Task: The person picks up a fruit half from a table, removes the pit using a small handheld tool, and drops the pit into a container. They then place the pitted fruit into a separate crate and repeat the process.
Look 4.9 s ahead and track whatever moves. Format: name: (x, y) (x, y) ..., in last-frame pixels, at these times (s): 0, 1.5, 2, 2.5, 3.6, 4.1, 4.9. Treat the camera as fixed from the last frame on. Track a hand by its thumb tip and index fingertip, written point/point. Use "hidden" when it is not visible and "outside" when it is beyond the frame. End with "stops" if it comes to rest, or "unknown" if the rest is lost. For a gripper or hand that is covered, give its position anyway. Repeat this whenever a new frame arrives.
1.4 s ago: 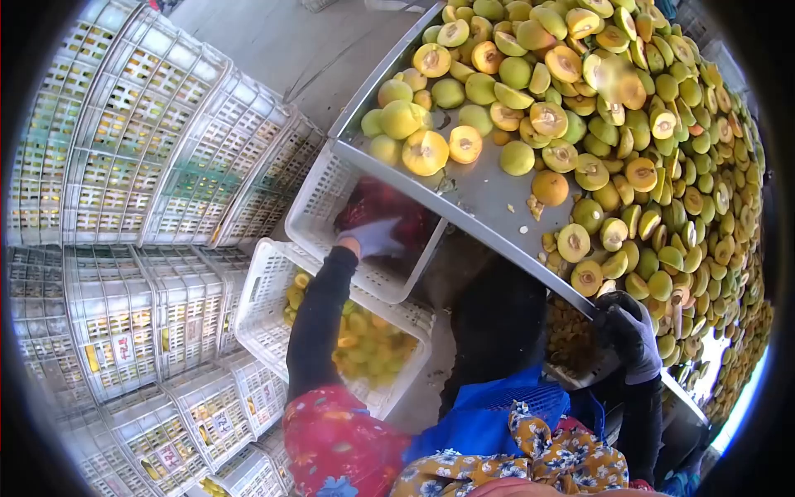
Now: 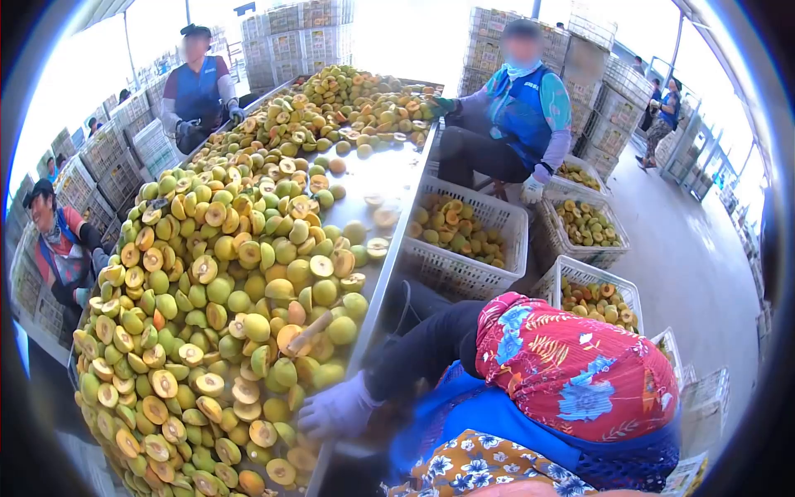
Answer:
left hand: (326, 429)/(319, 423) outside (401, 347)/(370, 329) (406, 319)/(383, 303) (272, 430)/(251, 446) (265, 426)/(240, 437) (258, 451)/(238, 445)
right hand: (347, 439)/(320, 435) (338, 443)/(315, 450) (380, 369)/(343, 354) (448, 214)/(445, 210) (426, 241)/(414, 228) (389, 247)/(373, 236) (370, 264)/(354, 247)

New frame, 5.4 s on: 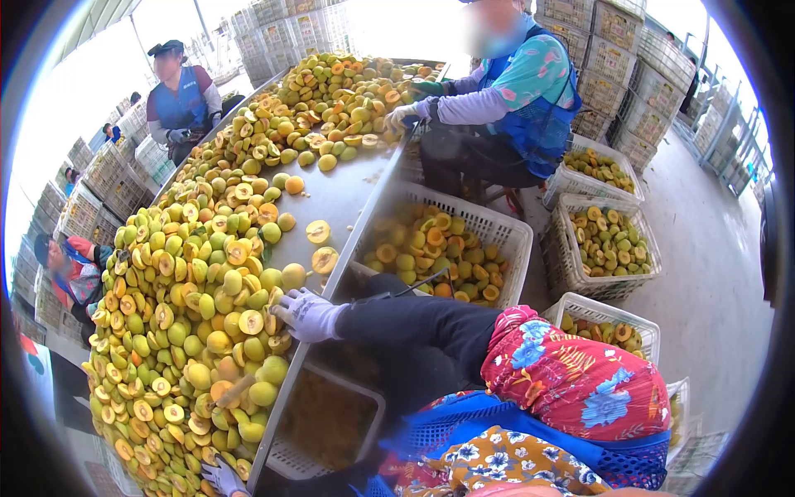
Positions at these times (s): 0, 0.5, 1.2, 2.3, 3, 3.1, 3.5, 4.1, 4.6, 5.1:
wooden-handled pitting tool: (235, 391) (235, 391) (235, 391) (237, 388) (325, 290) (311, 329) (289, 384) (291, 411) (305, 427) (313, 435)
orange fruit half: (224, 393) (224, 393) (224, 393) (224, 393) (224, 393) (224, 393) (222, 396) (274, 428) (277, 433) (291, 433)
left hand: (215, 457)/(202, 461) (217, 456)/(202, 461) (217, 455)/(202, 462) (222, 458)/(204, 464) (205, 441)/(181, 439) (209, 415)/(186, 408) (227, 397)/(205, 390) (267, 429)/(257, 418) (250, 437)/(264, 420) (268, 438)/(274, 432)
right hand: (292, 330)/(276, 309) (292, 331)/(277, 310) (291, 330)/(275, 310) (241, 391)/(231, 379) (326, 311)/(319, 298) (307, 351)/(301, 339) (285, 403)/(276, 383) (276, 429)/(276, 414) (298, 434)/(301, 424) (306, 448)/(313, 434)

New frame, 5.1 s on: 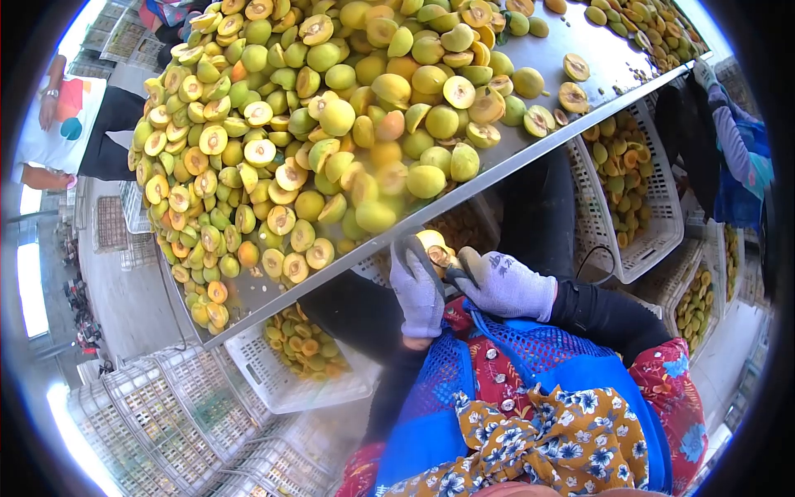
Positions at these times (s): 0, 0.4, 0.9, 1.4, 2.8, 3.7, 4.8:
wooden-handled pitting tool: (452, 262) (459, 268) (473, 276) (456, 268) (473, 270) (496, 234) (464, 271)
orange fruit half: (431, 246) (439, 245) (412, 250) hidden hidden hidden hidden
yellow-green fruit half: (375, 216) (375, 216) (375, 216) (372, 207) (372, 283) hidden hidden
yellow-green fruit half: (294, 267) (294, 267) (294, 267) (294, 267) (294, 267) (381, 233) (443, 253)
left hand: (409, 244)/(414, 235) (419, 242)/(424, 237) (396, 252)/(392, 234) (394, 211)/(355, 210) (374, 287)/(346, 267) (379, 227)/(380, 213) (424, 240)/(445, 235)
right hand: (455, 283)/(469, 267) (459, 290)/(461, 281) (476, 255)/(477, 295) (460, 268)/(467, 294) (482, 261)/(477, 295) (481, 246)/(474, 210) (467, 265)/(464, 297)

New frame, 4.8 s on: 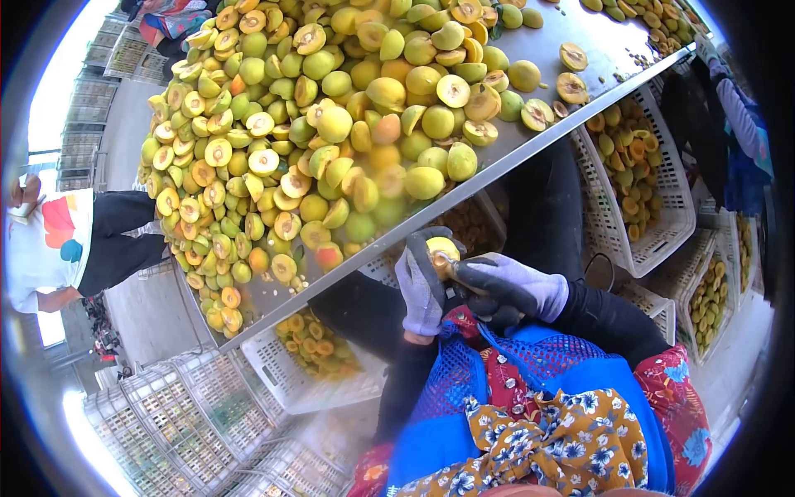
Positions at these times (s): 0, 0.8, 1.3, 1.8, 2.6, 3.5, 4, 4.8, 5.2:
wooden-handled pitting tool: (460, 272) (449, 256) (426, 275) (442, 284) (445, 279) (430, 277) (449, 274) (419, 266) (423, 272)
yellow fruit half with red blush: (329, 256) (325, 256) (392, 267) (424, 267) hidden hidden hidden hidden hidden
yellow-green fruit half: (316, 235) (316, 235) (316, 235) (316, 235) (312, 232) (410, 260) (356, 292) hidden hidden
yellow-green fruit half: (337, 214) (337, 214) (337, 214) (337, 214) (337, 214) (337, 214) (337, 214) (367, 247) (401, 264)
left hand: (418, 242)/(442, 237) (322, 259)/(298, 260) (348, 255)/(393, 244) (391, 253)/(423, 249) (313, 239)/(287, 224) (391, 256)/(397, 241) (337, 291)/(336, 279) (343, 241)/(367, 235) (399, 262)/(387, 247)
right hand: (460, 266)/(460, 298) (448, 267)/(441, 253) (438, 295)/(444, 273) (437, 307)/(448, 298) (453, 273)/(456, 301) (430, 294)/(443, 281) (457, 264)/(454, 295) (425, 283)/(434, 265) (429, 291)/(441, 275)

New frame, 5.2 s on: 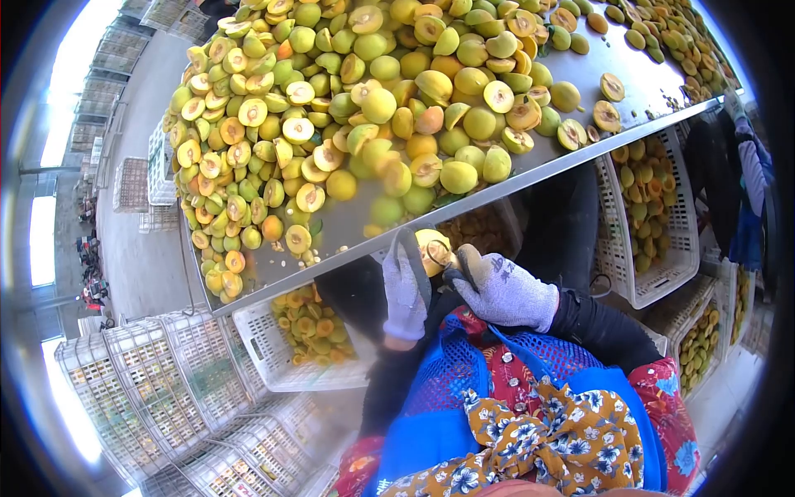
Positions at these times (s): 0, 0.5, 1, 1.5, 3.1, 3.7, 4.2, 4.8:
wooden-handled pitting tool: (450, 261) (471, 275) (466, 280) (439, 269) (477, 260) (456, 255) (441, 252) (460, 250)
yellow-green fruit half: (430, 250) (451, 249) hidden hidden hidden hidden hidden hidden
yellow-green fruit half: (298, 239) (298, 239) (297, 238) (405, 253) hidden hidden hidden hidden
yellow-green fruit half: (311, 198) (311, 198) (311, 198) (311, 198) (311, 198) (334, 213) (421, 242) (444, 235)
left hand: (427, 248)/(416, 232) (424, 235)/(440, 230) (296, 239)/(270, 240) (372, 240)/(402, 233) (291, 254)/(273, 247) (341, 211)/(328, 200) (406, 231)/(419, 218) (432, 227)/(433, 217)
right hand: (453, 280)/(466, 268) (479, 259)/(479, 292) (472, 273)/(468, 297) (448, 288)/(455, 272) (476, 273)/(473, 279) (458, 267)/(464, 269) (447, 273)/(457, 260) (461, 268)/(466, 258)

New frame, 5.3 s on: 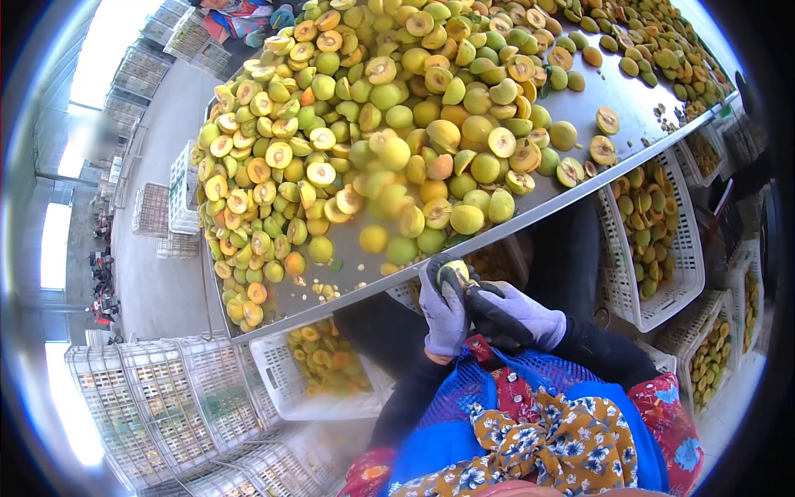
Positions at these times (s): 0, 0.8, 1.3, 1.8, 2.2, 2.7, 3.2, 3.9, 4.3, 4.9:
wooden-handled pitting tool: (472, 288) (476, 293) (478, 295) (484, 271) (484, 265) (478, 268) (479, 270) (445, 284) (450, 292) (471, 294)
yellow-green fruit half: (455, 273) (476, 277) (468, 278) (428, 275) (458, 281) (452, 284) (444, 277) (416, 282) (433, 282) (450, 280)
left hand: (447, 270)/(450, 259) (462, 271)/(466, 266) (461, 273)/(457, 264) (436, 277)/(416, 263) (470, 294)/(458, 260) (463, 294)/(451, 263) (450, 286)/(435, 262) (390, 271)/(425, 262) (415, 278)/(419, 268) (447, 276)/(439, 271)
right hand: (470, 298)/(462, 305) (486, 300)/(484, 314) (476, 297)/(477, 315) (482, 290)/(491, 277) (478, 287)/(478, 259) (472, 284)/(475, 262) (471, 286)/(474, 263) (457, 307)/(457, 283) (452, 312)/(464, 299) (468, 306)/(473, 305)

